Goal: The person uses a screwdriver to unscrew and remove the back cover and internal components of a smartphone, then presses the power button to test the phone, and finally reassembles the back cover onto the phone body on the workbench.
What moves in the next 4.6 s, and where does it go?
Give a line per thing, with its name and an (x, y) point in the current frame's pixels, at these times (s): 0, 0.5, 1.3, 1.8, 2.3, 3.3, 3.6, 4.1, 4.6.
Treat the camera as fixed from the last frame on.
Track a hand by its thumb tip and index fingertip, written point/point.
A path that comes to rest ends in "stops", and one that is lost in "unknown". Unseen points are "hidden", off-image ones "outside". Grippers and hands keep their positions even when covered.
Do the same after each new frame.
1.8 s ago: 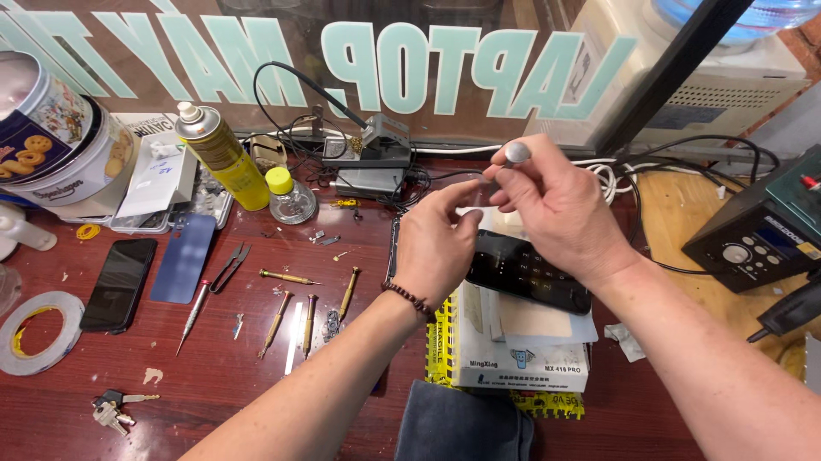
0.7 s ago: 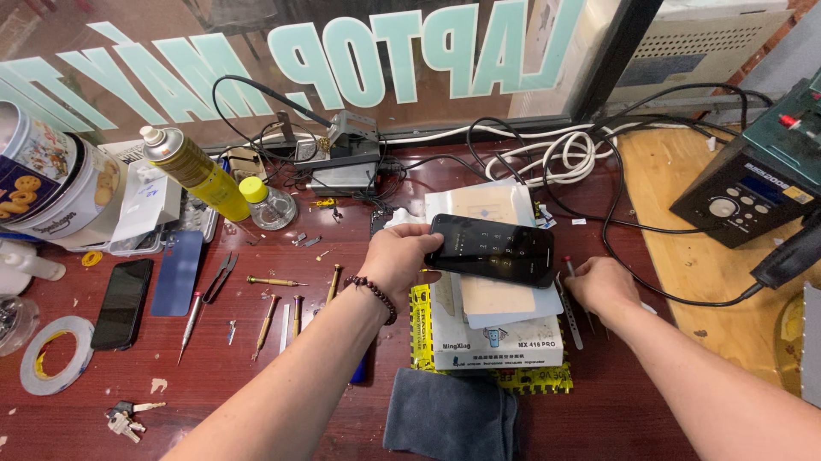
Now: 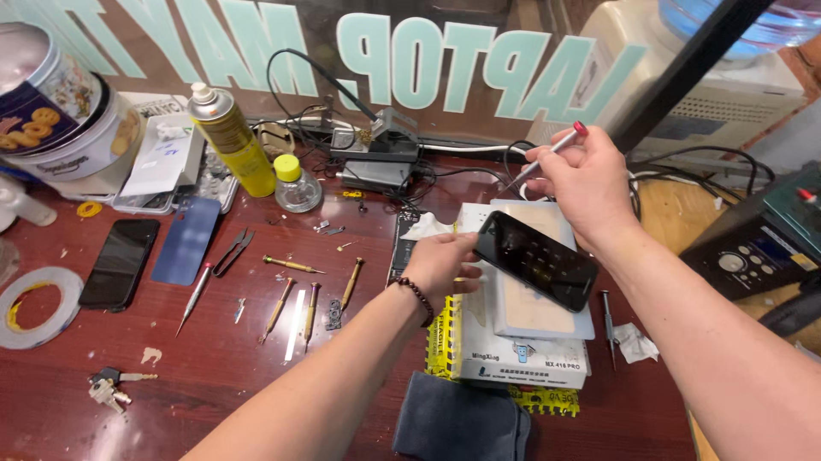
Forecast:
black smartphone: (535, 260) (542, 277) (544, 284) (539, 272) (532, 281) (535, 297) stops
silver screwdriver with red cap: (545, 156) (513, 172) (516, 160) (548, 165) (570, 187) (546, 172) (508, 190) (498, 213) (493, 216)
translucent plastic sheet: (541, 305) (554, 321) (557, 327) (542, 231) (533, 234) (537, 242) stops
left hand: (473, 240)/(477, 243) (499, 288)/(486, 285) (492, 256)/(491, 261) (504, 260)/(500, 257) (491, 274)/(477, 269) (473, 264)/(479, 284) (445, 255)/(457, 247) (456, 263)/(459, 235) (457, 261)/(460, 236)
right hand: (542, 152)/(555, 141) (508, 168)/(526, 127) (511, 159)/(526, 117) (550, 155)/(574, 116) (566, 176)/(579, 148) (577, 137)/(558, 158) (505, 179)/(510, 158) (491, 205)/(491, 179) (484, 212)/(484, 187)

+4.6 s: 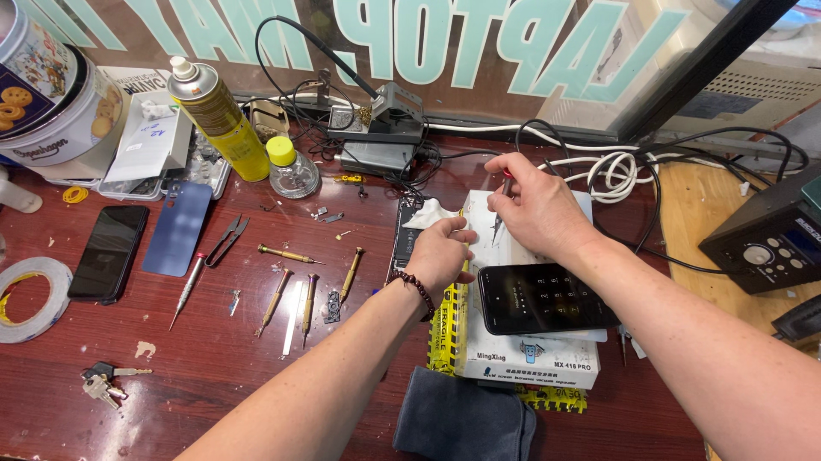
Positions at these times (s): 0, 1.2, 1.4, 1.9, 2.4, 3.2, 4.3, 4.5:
silver screwdriver with red cap: (502, 202) (589, 186) (585, 190) (600, 182) (598, 183) (605, 168) stops
left hand: (463, 249)/(466, 221) (536, 199)/(527, 195) (531, 205)/(523, 196) (525, 212)/(513, 205) (523, 216)/(513, 218) (528, 213)/(520, 216) (534, 215)/(524, 220) (535, 215)/(524, 221)
right hand: (493, 198)/(493, 171) (617, 164)/(612, 166) (615, 166)/(609, 169) (614, 156)/(637, 140) (598, 161)/(626, 138) (596, 168)/(642, 139) (585, 168)/(666, 122) (586, 170)/(665, 125)

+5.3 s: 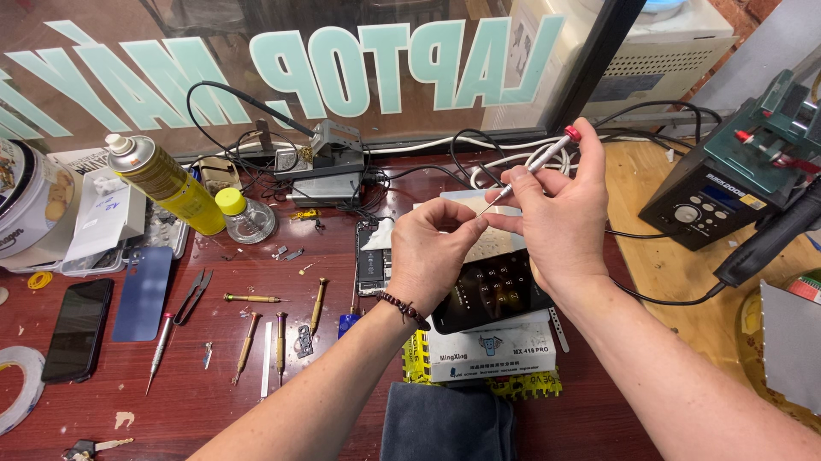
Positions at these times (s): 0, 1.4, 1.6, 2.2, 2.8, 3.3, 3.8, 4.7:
black smartphone: (493, 292) (491, 275) (492, 275) (487, 276) (476, 265) (474, 260) (472, 264) (479, 267)
silver screwdriver with red cap: (531, 169) (570, 221) (565, 223) (622, 177) (553, 207) (548, 199) (546, 203) (536, 208)
left hand: (484, 218)/(472, 223) (451, 313)/(458, 262) (457, 313)/(461, 262) (459, 273)/(454, 253) (447, 238)/(446, 221) (438, 237)/(439, 222) (442, 239)/(444, 224) (454, 237)/(457, 228)
right hand: (515, 170)/(574, 121) (566, 216)/(610, 192) (558, 219)/(603, 193) (610, 178)/(660, 152) (535, 215)/(589, 163) (530, 212)/(578, 159) (526, 216)/(575, 163) (519, 224)/(560, 171)

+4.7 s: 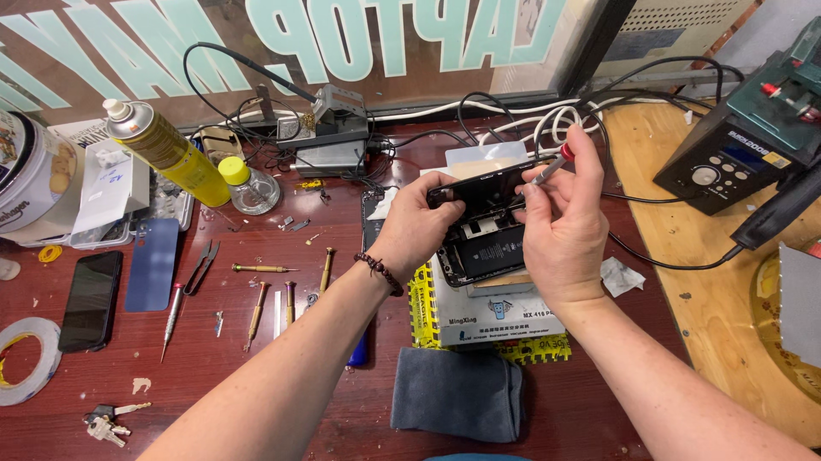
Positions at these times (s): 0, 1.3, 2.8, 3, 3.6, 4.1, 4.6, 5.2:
silver screwdriver with red cap: (546, 172) (539, 177) (532, 181) (532, 183) (526, 182) (532, 181) (528, 181) (553, 168)
right hand: (528, 189)/(573, 131) (523, 192)/(560, 133) (518, 194)/(546, 146) (517, 200)/(545, 144) (514, 197)/(532, 145) (513, 195)/(536, 144) (515, 194)/(534, 142) (531, 189)/(574, 128)

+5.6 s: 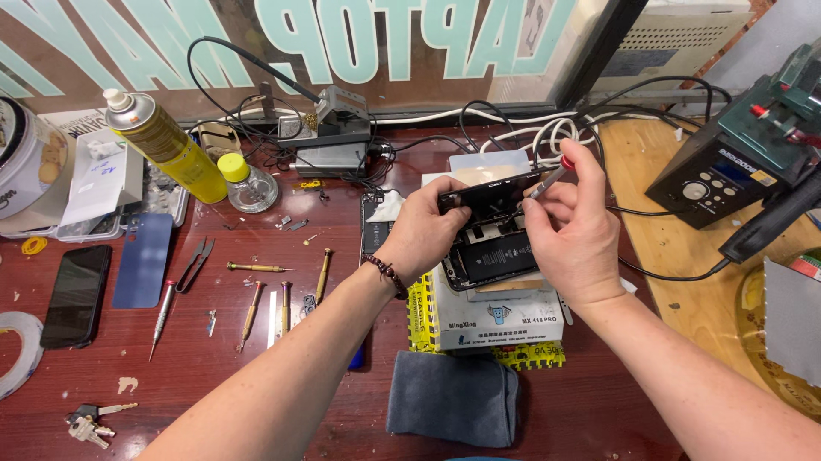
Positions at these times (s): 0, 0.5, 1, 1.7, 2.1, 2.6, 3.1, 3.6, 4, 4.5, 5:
black smartphone: (491, 238) (487, 240) (486, 236) (477, 232) stops
silver screwdriver with red cap: (548, 182) (536, 184) (563, 169) hidden hidden hidden hidden hidden hidden hidden (630, 297)
left hand: (468, 210)/(471, 201) (465, 211)/(467, 202) (468, 207)/(466, 200) (435, 171)/(451, 183) (438, 173)/(451, 186) (445, 180)/(456, 191) (441, 169)/(455, 194) (435, 167)/(450, 191) (435, 166)/(453, 188) (437, 167)/(457, 189) (439, 169)/(453, 198)
right hand: (528, 204)/(567, 143) (515, 206)/(546, 151) (536, 185)/(583, 125) (549, 242)/(541, 229) (521, 240)/(500, 224) (524, 236)/(500, 228) (525, 253)/(520, 236) (521, 274)/(525, 224) (513, 292)/(521, 238) (506, 292)/(514, 247) (466, 309)/(470, 266)

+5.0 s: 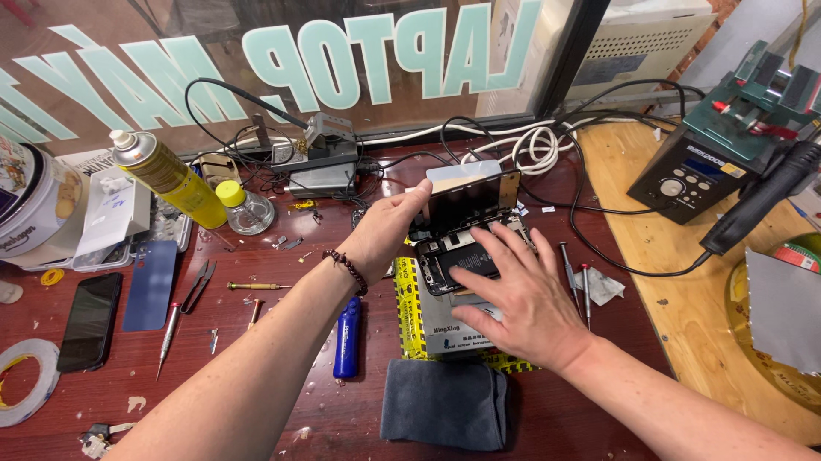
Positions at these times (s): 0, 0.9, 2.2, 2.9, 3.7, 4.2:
black smartphone: (470, 237) (481, 252) (432, 186) (439, 195) (451, 204) (449, 213)
left hand: (425, 182)/(443, 209) (459, 296)/(455, 248) (343, 104)/(419, 97) (340, 79)/(434, 95) (419, 154)/(427, 146) (414, 165)/(422, 166)
right hand: (457, 315)/(460, 273) (511, 248)/(509, 206) (431, 255)/(447, 178) (436, 253)/(446, 169) (482, 202)/(473, 197) (479, 199)/(481, 206)

